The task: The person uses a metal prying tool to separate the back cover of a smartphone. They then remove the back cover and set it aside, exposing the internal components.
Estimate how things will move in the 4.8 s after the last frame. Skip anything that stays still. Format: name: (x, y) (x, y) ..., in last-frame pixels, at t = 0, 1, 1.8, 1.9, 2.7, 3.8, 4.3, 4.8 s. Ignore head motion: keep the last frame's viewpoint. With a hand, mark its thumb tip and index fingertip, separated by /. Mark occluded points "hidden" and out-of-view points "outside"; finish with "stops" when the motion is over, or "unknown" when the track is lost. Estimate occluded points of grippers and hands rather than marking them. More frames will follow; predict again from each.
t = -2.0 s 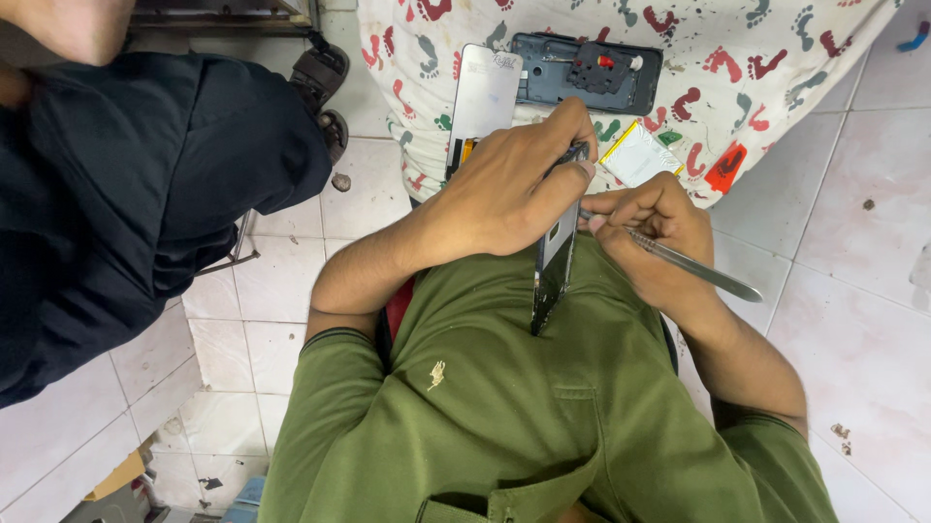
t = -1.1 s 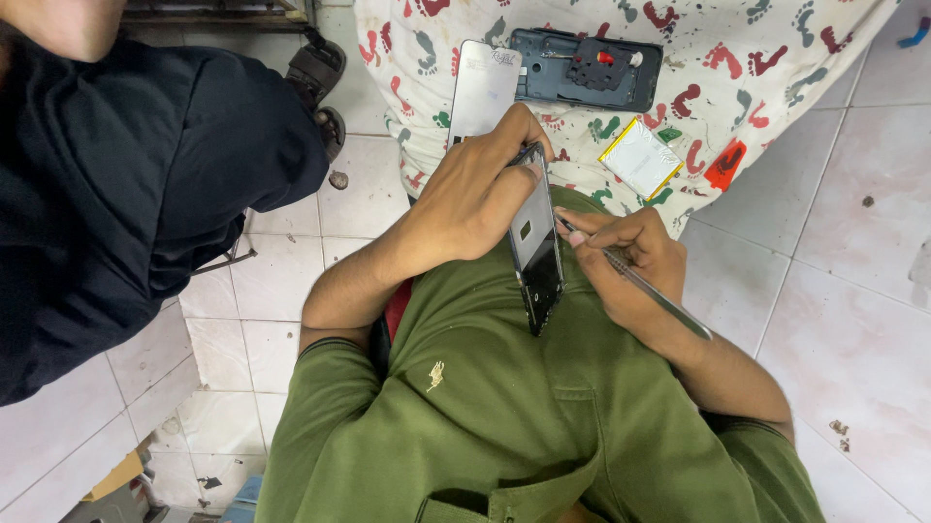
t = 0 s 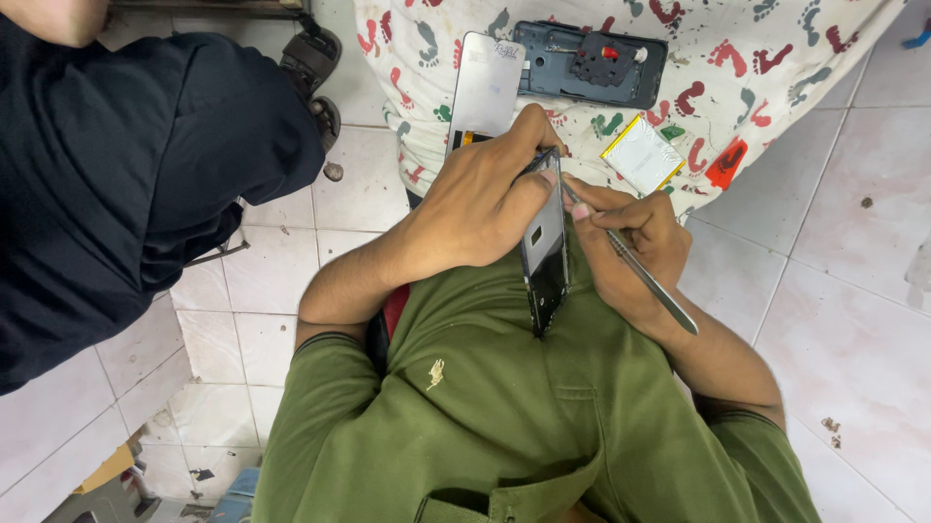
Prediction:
black and silver phone frame: (544, 244) (529, 249) (526, 249) (527, 241) (522, 200) (533, 156) (530, 168) (542, 176)
metal prying tool: (633, 264) (646, 328) (697, 312) (705, 244) (620, 179) (626, 204) stops
left hand: (535, 176)/(544, 147) (505, 179)/(509, 160) (499, 182)/(519, 155) (500, 173)/(540, 147) outside/(522, 55) (409, 144)/(503, 54) (425, 196)/(485, 89) (443, 212)/(486, 109)
right hand: (583, 212)/(610, 216) (587, 293)/(603, 298) (620, 256)/(645, 255) (634, 182)/(651, 178) (599, 175)/(602, 158) (650, 154)/(649, 151) (629, 172)/(644, 133) (666, 133)/(675, 134)

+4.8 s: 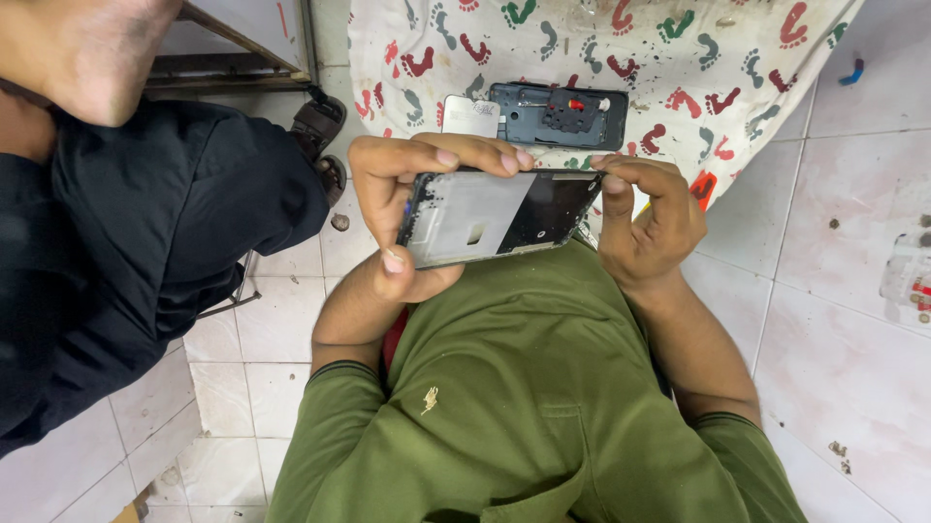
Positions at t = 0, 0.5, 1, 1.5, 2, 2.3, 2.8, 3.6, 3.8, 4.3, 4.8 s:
black and silver phone frame: (498, 214) (479, 195) (503, 234) (536, 212) (560, 240) (568, 239) (557, 241) (549, 209) (544, 203) (550, 200) (547, 182)
left hand: (403, 252)/(436, 163) (351, 217)/(393, 131) (424, 313)/(459, 212) (462, 276)/(489, 207) (567, 165)/(624, 213) (571, 159)/(629, 232) (558, 163)/(620, 211) (506, 121)/(611, 155) (490, 113)/(602, 150) (500, 153)/(591, 158) (508, 184)/(582, 131)
right hand: (610, 168)/(619, 168) (629, 180)/(616, 192) (597, 176)/(597, 162) (634, 152)/(634, 128) (598, 176)/(605, 167) (633, 147)/(611, 152) (578, 168)/(603, 159) (652, 133)/(642, 143) (620, 163)/(640, 131) (614, 138)/(619, 134) (595, 131)/(615, 126)

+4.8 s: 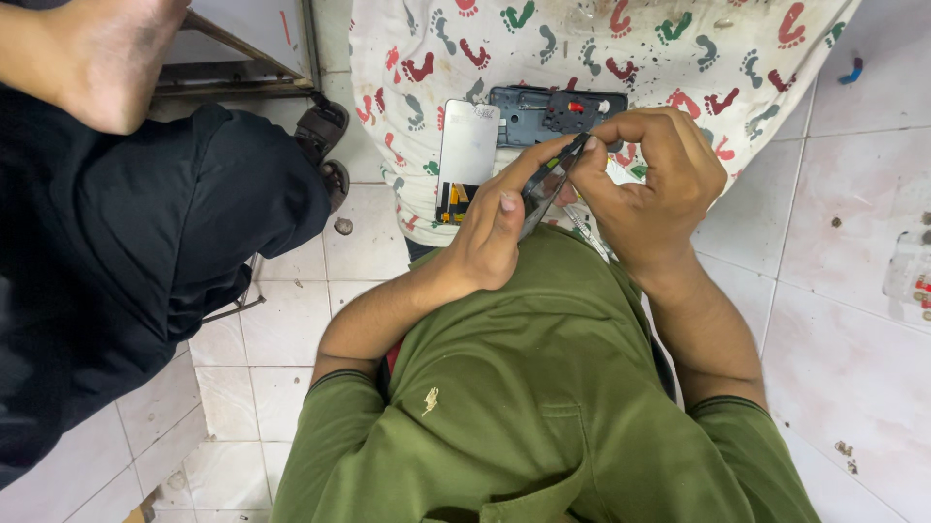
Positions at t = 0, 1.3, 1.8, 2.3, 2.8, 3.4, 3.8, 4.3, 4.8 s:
black and silver phone frame: (544, 189) (543, 197) (532, 196) (545, 190) (550, 183) (557, 167) (535, 176) (533, 172) (524, 171)
left hand: (505, 192)/(578, 138) (519, 170)/(573, 167) (507, 164)/(565, 155) (517, 172)/(568, 157) (519, 174)/(567, 150) (525, 169)/(567, 138) (508, 152)/(560, 134) (506, 142)/(562, 145) (496, 138)/(552, 137)
right hand: (591, 138)/(610, 133) (590, 164)/(591, 149) (576, 162)/(581, 148) (589, 153)/(588, 138) (592, 150)/(595, 139) (589, 135)/(605, 138) (716, 6)/(704, 38) outside outside

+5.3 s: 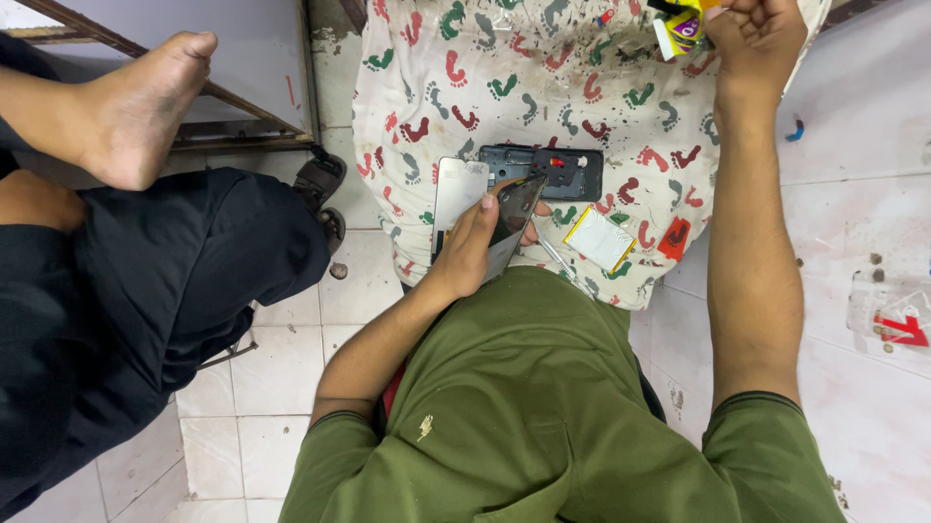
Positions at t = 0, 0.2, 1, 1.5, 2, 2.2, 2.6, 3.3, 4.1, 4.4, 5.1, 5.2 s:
black and silver phone frame: (511, 222) (511, 224) (508, 221) (508, 221) (511, 236) (527, 263) (520, 267) (465, 239) (496, 257) stops
yellow and purple glue tube: (678, 32) (671, 32) (596, 146) (591, 167) (578, 167) stops
slim orange tool: (708, 9) (687, 11) (588, 105) (581, 132) (585, 72) (449, 93) (315, 151) hidden hidden hidden hidden hidden
left hand: (483, 194)/(532, 189) (484, 194)/(534, 194) (483, 191)/(531, 186) (479, 186)/(534, 197) (490, 196)/(544, 212) (499, 225)/(564, 234) (489, 235)/(567, 235) (388, 178)/(502, 168) (449, 190)/(536, 214) (462, 186)/(538, 218) (470, 186)/(537, 221) (471, 187)/(538, 220)
right hand: (713, 9)/outside (705, 24)/(711, 14) (607, 115)/(603, 98) (600, 140)/(604, 134) (601, 90)/(594, 101) (489, 116)/(462, 103) (352, 175)/(305, 117) (551, 104)/(521, 117) (531, 201)/(541, 186) stops

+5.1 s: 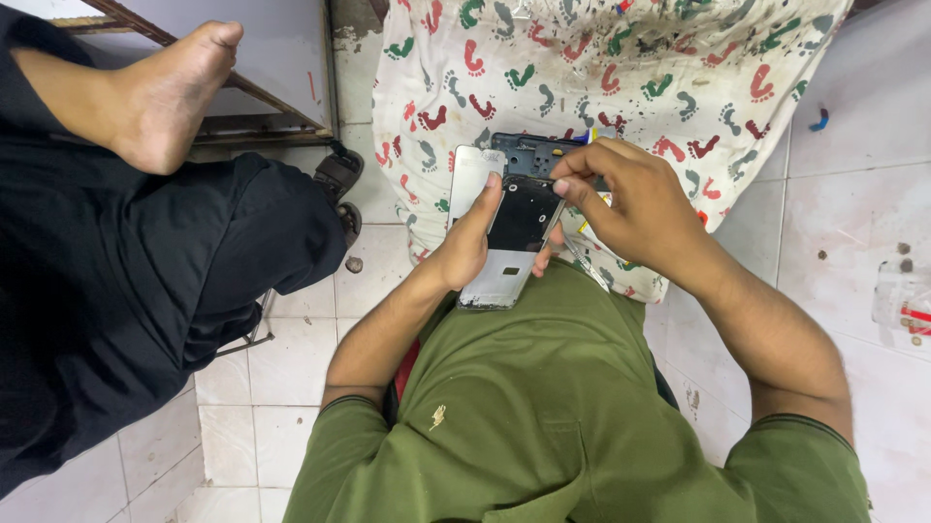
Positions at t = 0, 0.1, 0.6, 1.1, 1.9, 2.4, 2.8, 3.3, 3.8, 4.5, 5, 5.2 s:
black and silver phone frame: (512, 241) (513, 244) (512, 239) (514, 237) (516, 234) (544, 211) (542, 218) (552, 215) (518, 211) (552, 276) (543, 298) (545, 302)
left hand: (490, 176)/(557, 214) (491, 177)/(557, 213) (484, 173)/(557, 204) (480, 170)/(557, 203) (468, 164)/(560, 180) (515, 209)/(557, 173) (513, 220)/(559, 175) (515, 220)/(563, 178) (444, 167)/(543, 132) (415, 187)/(594, 143) (522, 272)/(554, 214) (526, 270)/(557, 223)
right hand: (559, 191)/(566, 180) (553, 189)/(564, 180) (556, 186)/(564, 176) (559, 183)/(565, 171) (573, 185)/(579, 155) (579, 173)/(580, 158) (567, 190)/(575, 170) (575, 187)/(582, 167) (585, 195)/(600, 177) (706, 227)/(673, 228) (568, 275)/(577, 265) (572, 265)/(583, 262)

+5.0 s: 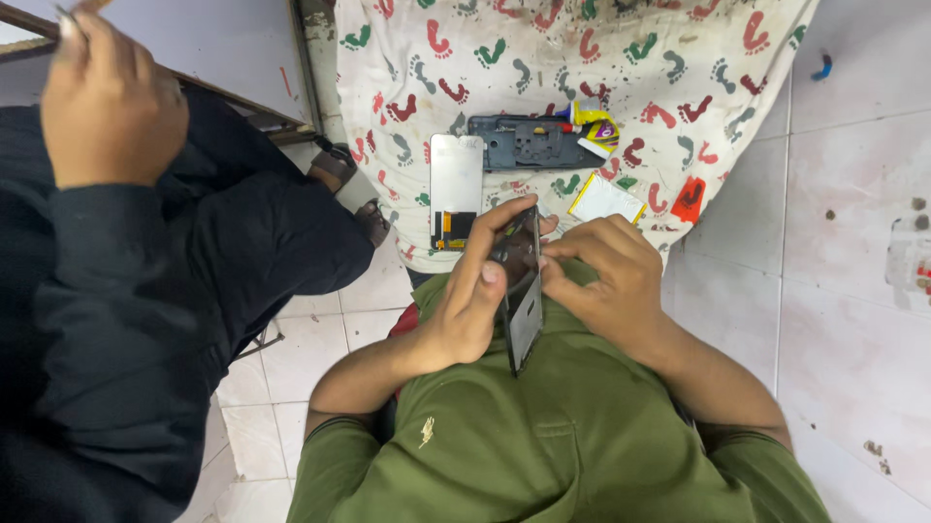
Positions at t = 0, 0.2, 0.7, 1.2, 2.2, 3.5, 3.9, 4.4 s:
black and silver phone frame: (522, 288) (527, 290) (529, 295) (537, 295) (540, 251) (555, 265) (528, 194) (487, 169)
left hand: (492, 267)/(525, 196) (498, 263)/(531, 205) (512, 255)/(539, 207) (519, 257)/(544, 209) (493, 273)/(480, 226) (530, 234)/(501, 206) (470, 171)/(494, 111) (433, 145)/(459, 74)
right hand: (549, 257)/(557, 247) (553, 246)/(564, 242) (550, 269)/(562, 264) (557, 255)/(577, 254) (609, 276)/(600, 262) (577, 282)/(594, 244) (590, 209)/(579, 179) (557, 202)/(534, 180)

